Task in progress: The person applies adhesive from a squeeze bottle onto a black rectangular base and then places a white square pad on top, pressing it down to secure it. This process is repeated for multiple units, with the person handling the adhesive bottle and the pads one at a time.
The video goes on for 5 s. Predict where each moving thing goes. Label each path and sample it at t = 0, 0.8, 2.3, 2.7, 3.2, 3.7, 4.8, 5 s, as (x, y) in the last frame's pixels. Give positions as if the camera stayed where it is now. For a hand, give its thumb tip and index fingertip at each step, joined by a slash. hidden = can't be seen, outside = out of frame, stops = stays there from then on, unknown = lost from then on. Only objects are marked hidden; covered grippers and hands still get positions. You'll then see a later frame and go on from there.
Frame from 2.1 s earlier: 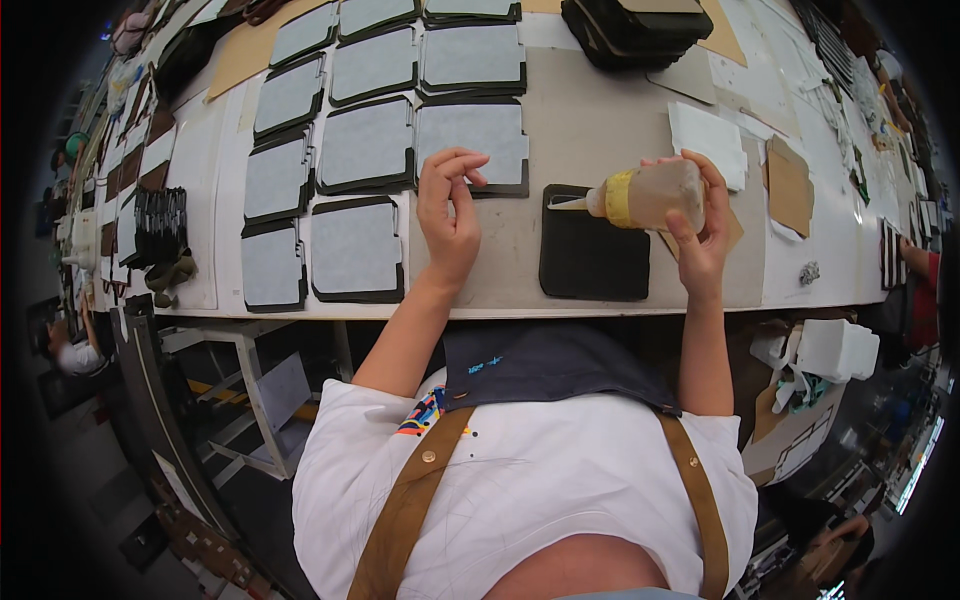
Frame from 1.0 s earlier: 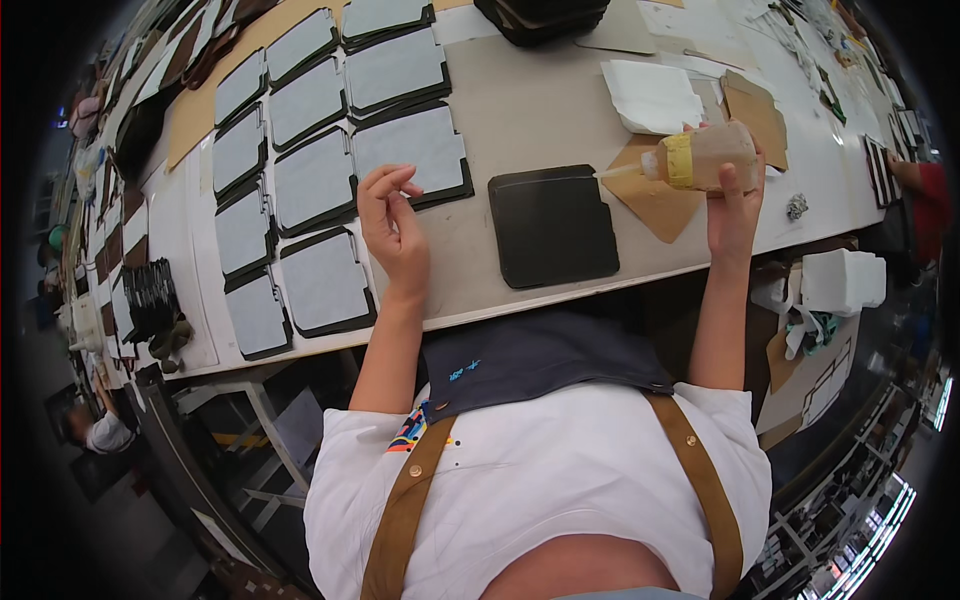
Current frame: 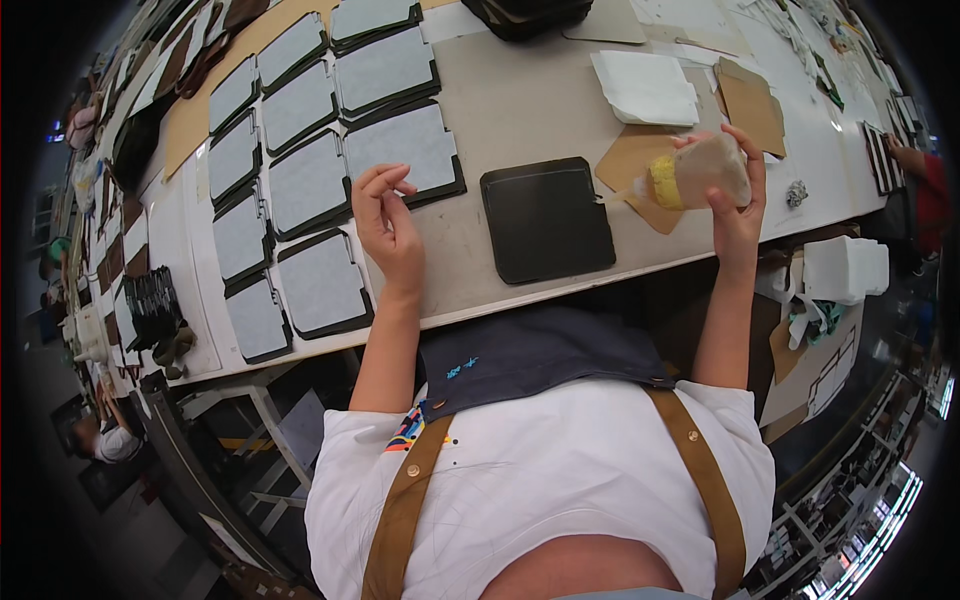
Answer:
translucent glue squeeze bottle with yellow label: (693, 175) (693, 197) (653, 316) (598, 322) (736, 227) stops
thin white square pad: (645, 87) (645, 87) (645, 87) (645, 87) (645, 87) (645, 87) (567, 175) (559, 205)
left hand: (392, 191)/(403, 170) (390, 191)/(401, 170) (392, 190)/(404, 167) (394, 190)/(407, 168) (394, 191)/(406, 169) (401, 188)/(412, 166) (512, 137)/(548, 145) (513, 166)/(539, 177)
right hand: (710, 190)/(721, 123) (714, 214)/(720, 144) (636, 353)/(719, 318) (573, 365)/(661, 319) (772, 257)/(766, 230) (677, 147)/(692, 124) (621, 182)/(628, 159) (604, 189)/(604, 183)

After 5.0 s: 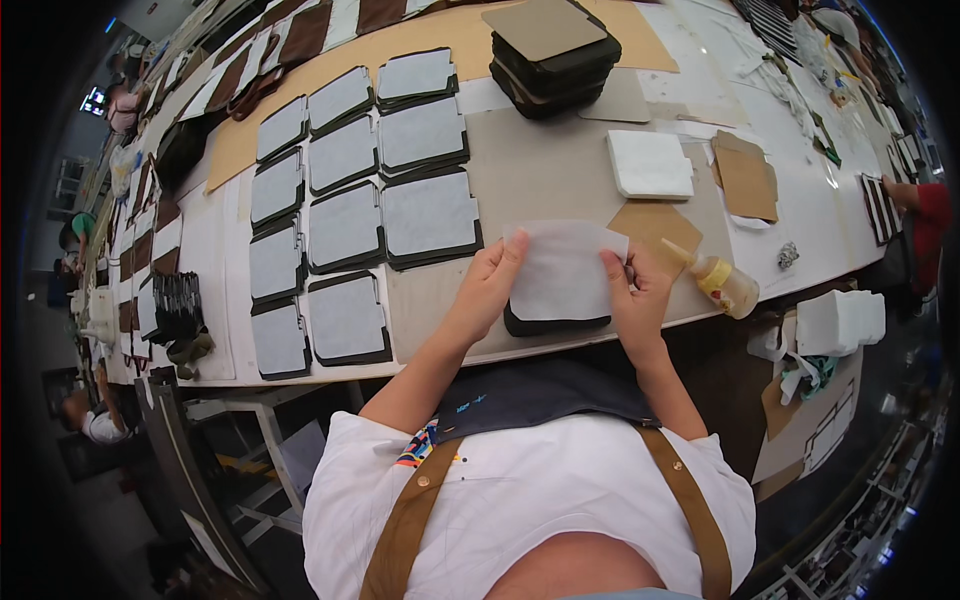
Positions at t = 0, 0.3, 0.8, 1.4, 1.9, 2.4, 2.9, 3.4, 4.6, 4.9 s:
left hand: (525, 233)/(547, 244) (526, 278)/(519, 240) (521, 299)/(517, 268) (522, 299)/(515, 266) (522, 300)/(516, 265) (520, 300)/(516, 267) (511, 303)/(510, 272) (511, 299)/(504, 267) (473, 278)/(455, 233) (470, 278)/(454, 235)
right hand: (603, 257)/(603, 251) (604, 266)/(604, 270) (583, 265)/(594, 268) (585, 265)/(598, 260) (591, 267)/(590, 253) (591, 268)/(592, 256) (590, 271)/(593, 254) (591, 271)/(597, 252) (492, 324)/(510, 239) (474, 328)/(493, 241)

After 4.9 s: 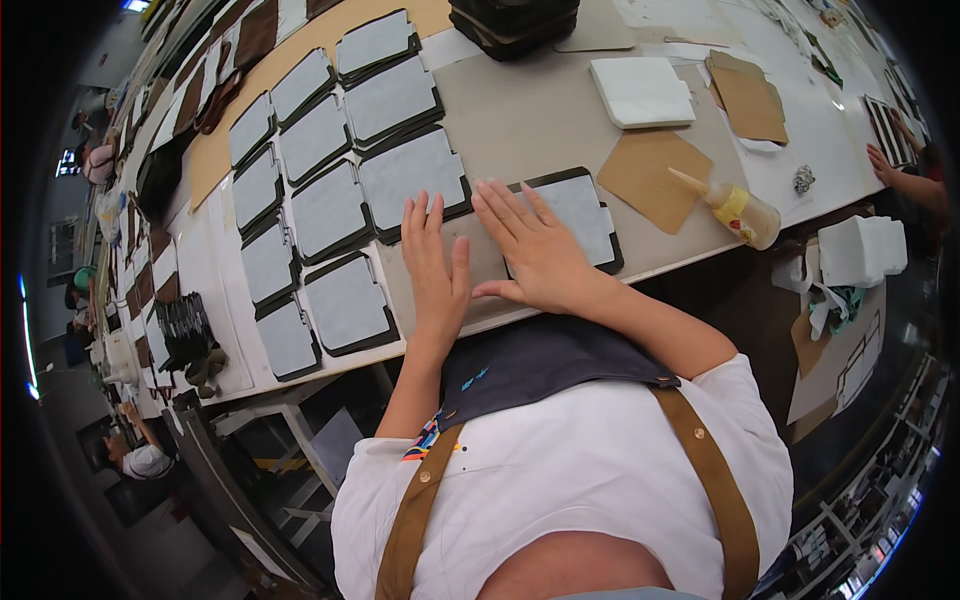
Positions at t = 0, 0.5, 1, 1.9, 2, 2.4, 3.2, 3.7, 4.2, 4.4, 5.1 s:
translucent glue squeeze bottle with yellow label: (742, 213) (742, 213) (742, 213) (742, 213) (742, 213) (742, 213) (732, 205) (744, 214) (745, 205) (749, 212) (723, 203)
black rectangular base: (558, 226) (558, 226) (558, 226) (550, 229) (549, 236) (402, 269) (288, 340) stops
thin white square pad: (558, 225) (558, 225) (558, 225) (547, 230) (545, 240) (398, 269) (286, 341) stops
left hand: (465, 240)/(440, 197) (501, 243)/(484, 196) (552, 326)/(548, 254) (487, 266)/(495, 267) (498, 260)/(504, 265) (358, 287)/(357, 284) (252, 329)/(246, 327) (418, 202)/(414, 203) (604, 201)/(606, 184) (617, 194)/(615, 166) (717, 231)/(712, 184)
right hand: (478, 292)/(483, 196) (609, 194)/(617, 140) (572, 316)/(569, 241) (582, 280)/(583, 277) (577, 293)/(578, 290) (588, 269)/(585, 262) (732, 187)/(746, 168) (754, 224)/(767, 198) (774, 215)/(760, 200) (775, 220)/(760, 206) (767, 222)/(747, 196)

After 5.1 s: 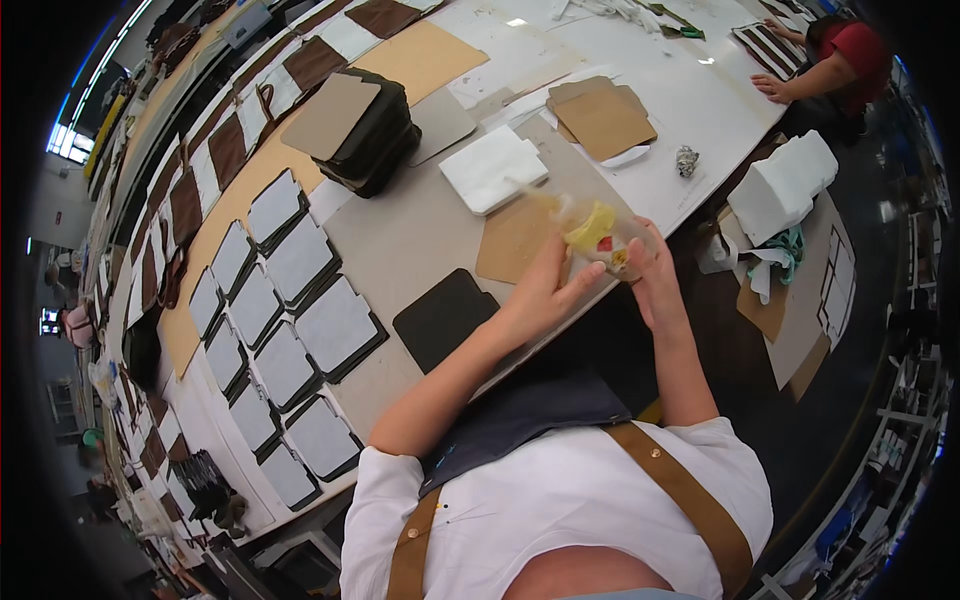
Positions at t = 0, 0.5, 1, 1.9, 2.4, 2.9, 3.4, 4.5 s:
translucent glue squeeze bottle with yellow label: (600, 237) (576, 242) (567, 243) (547, 247) (550, 257) (514, 271) (509, 289) (596, 289)
small crumpled gray wad: (687, 160) (687, 161) (702, 151) (576, 184) (443, 231) (420, 229) (377, 222) (478, 114)
left hand: (596, 270)/(582, 226) (589, 260)/(578, 230) (581, 262)/(572, 235) (558, 271)/(538, 216) (448, 242)/(433, 208) (434, 242)/(414, 205) (385, 235)/(360, 205) (482, 119)/(459, 108)
right hand: (643, 235)/(625, 217) (686, 164)/(700, 154) (702, 155)/(699, 152) (551, 244)/(546, 192) (537, 264)/(544, 212) (508, 295)/(515, 237) (508, 303)/(515, 250) (588, 289)/(585, 249)

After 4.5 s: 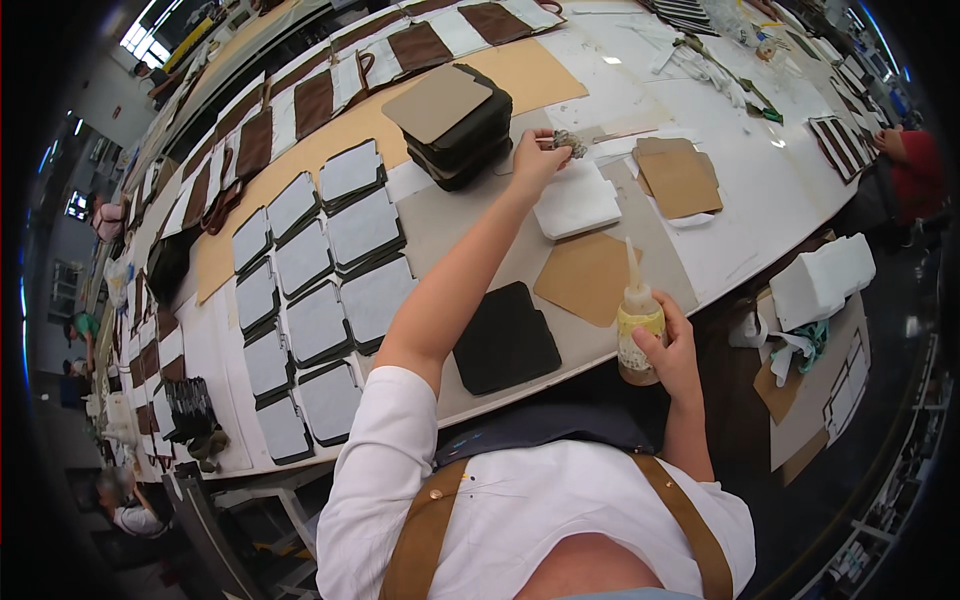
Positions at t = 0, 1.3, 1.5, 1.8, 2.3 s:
translucent glue squeeze bottle with yellow label: (641, 333) (648, 291) (615, 285) (604, 299) (640, 278)
small crumpled gray wad: (567, 144) (705, 243) (705, 243) (705, 243) hidden
left hand: (569, 150)/(549, 133) (665, 320)/(658, 284) (614, 297)/(607, 262) (580, 357)/(564, 288) (510, 348)/(508, 316)
right hand: (632, 331)/(637, 295) (635, 315)/(670, 266) (615, 315)/(662, 261) (653, 306)/(634, 267) (637, 282)/(682, 240)

